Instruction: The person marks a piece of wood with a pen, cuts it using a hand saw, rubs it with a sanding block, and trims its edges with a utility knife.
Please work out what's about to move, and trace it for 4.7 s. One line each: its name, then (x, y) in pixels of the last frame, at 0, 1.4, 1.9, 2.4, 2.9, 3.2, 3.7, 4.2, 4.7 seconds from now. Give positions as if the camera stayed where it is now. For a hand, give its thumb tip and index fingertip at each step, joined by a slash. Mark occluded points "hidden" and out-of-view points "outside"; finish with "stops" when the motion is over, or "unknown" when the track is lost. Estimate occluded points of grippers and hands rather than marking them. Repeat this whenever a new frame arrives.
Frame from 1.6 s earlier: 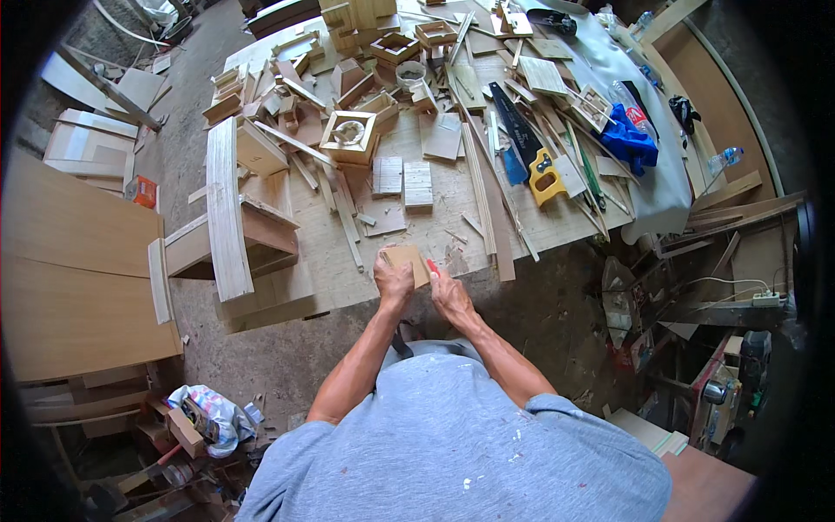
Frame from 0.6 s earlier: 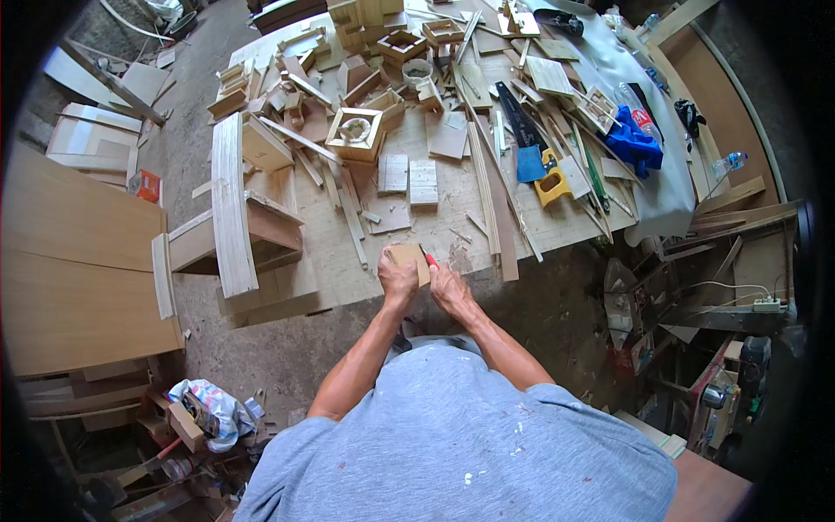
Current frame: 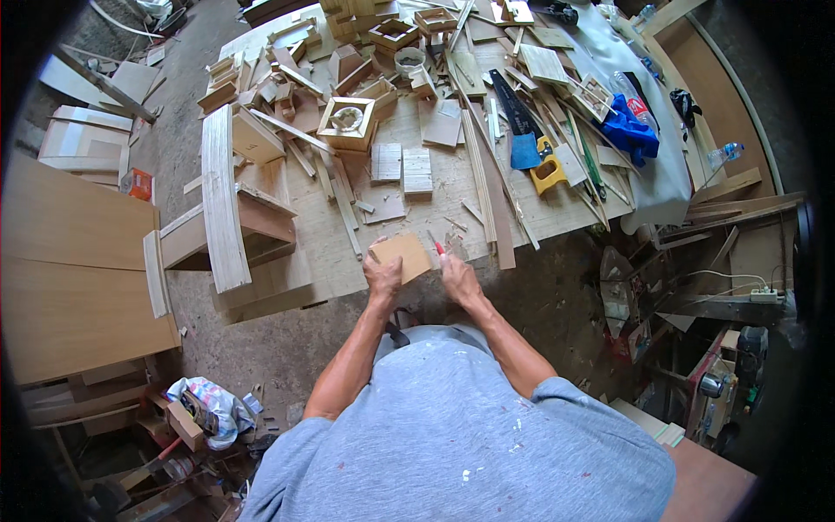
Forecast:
small rectangular wood block: (402, 258) (407, 277) (428, 256) (417, 255) (418, 259) (417, 254) (418, 258) (412, 264) (412, 276)
red utility knife: (440, 248) (447, 225) (459, 228) (436, 255) (435, 268) (435, 266) (442, 270) (469, 254) (459, 236)
left hand: (396, 258)/(384, 242) (392, 273)/(398, 258) (423, 271)/(429, 249) (412, 266)/(411, 258) (410, 267)/(409, 259) (411, 266)/(409, 259) (413, 267)/(412, 260) (416, 274)/(421, 255) (414, 273)/(412, 258)
right hand: (442, 257)/(443, 263) (434, 241)/(432, 246) (441, 241)/(435, 246) (442, 264)/(439, 266) (441, 273)/(437, 281) (442, 273)/(440, 280) (442, 275)/(441, 284) (463, 265)/(453, 269) (433, 254)/(434, 251)

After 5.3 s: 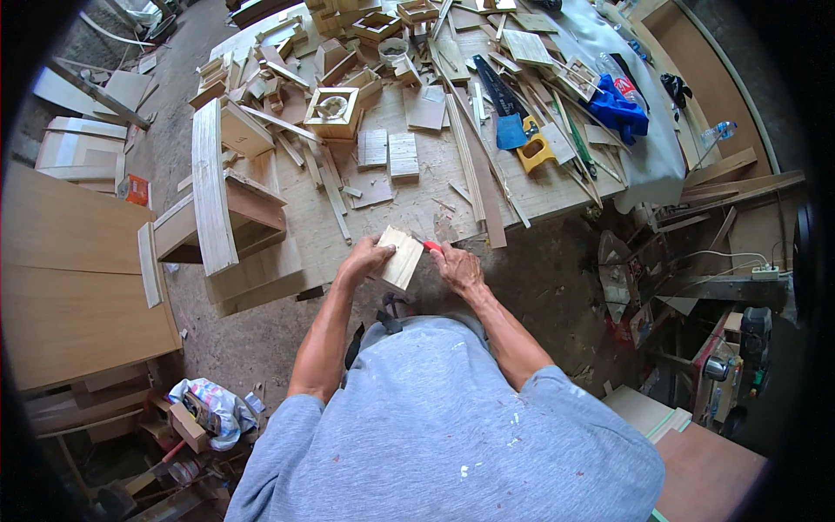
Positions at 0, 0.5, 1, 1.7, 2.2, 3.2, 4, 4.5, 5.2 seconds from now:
small rectangular wood block: (397, 258) (397, 255) (403, 233) (400, 228) (402, 227) (403, 232) (408, 238) stops
red utility knife: (432, 245) (430, 247) (440, 229) (446, 236) (437, 221) (434, 238) (433, 239) (434, 238) (448, 253)
left hand: (395, 248)/(393, 243) (394, 245)/(391, 241) (398, 242)/(398, 223) (385, 228)/(393, 216) (383, 233)/(392, 220) (381, 237)/(392, 221) (393, 244)/(395, 234) stops
right hand: (434, 254)/(443, 253) (432, 251)/(441, 253) (446, 238)/(444, 245) (454, 242)/(455, 234) (450, 229)/(453, 226) (444, 243)/(447, 239) (436, 252)/(437, 231) (437, 255)/(437, 232) (447, 266)/(448, 244)

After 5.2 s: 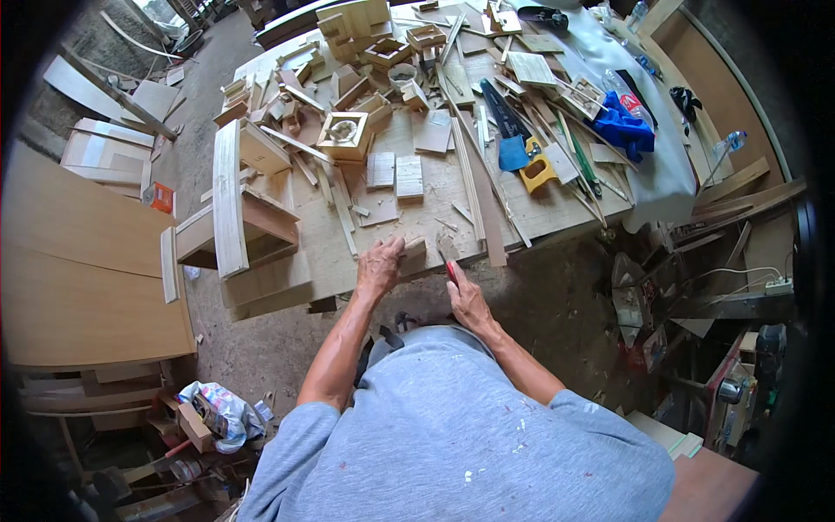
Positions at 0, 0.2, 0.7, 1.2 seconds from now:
red utility knife: (450, 270) (436, 260) stops
right hand: (449, 283)/(451, 262) (436, 273)/(439, 252) stops

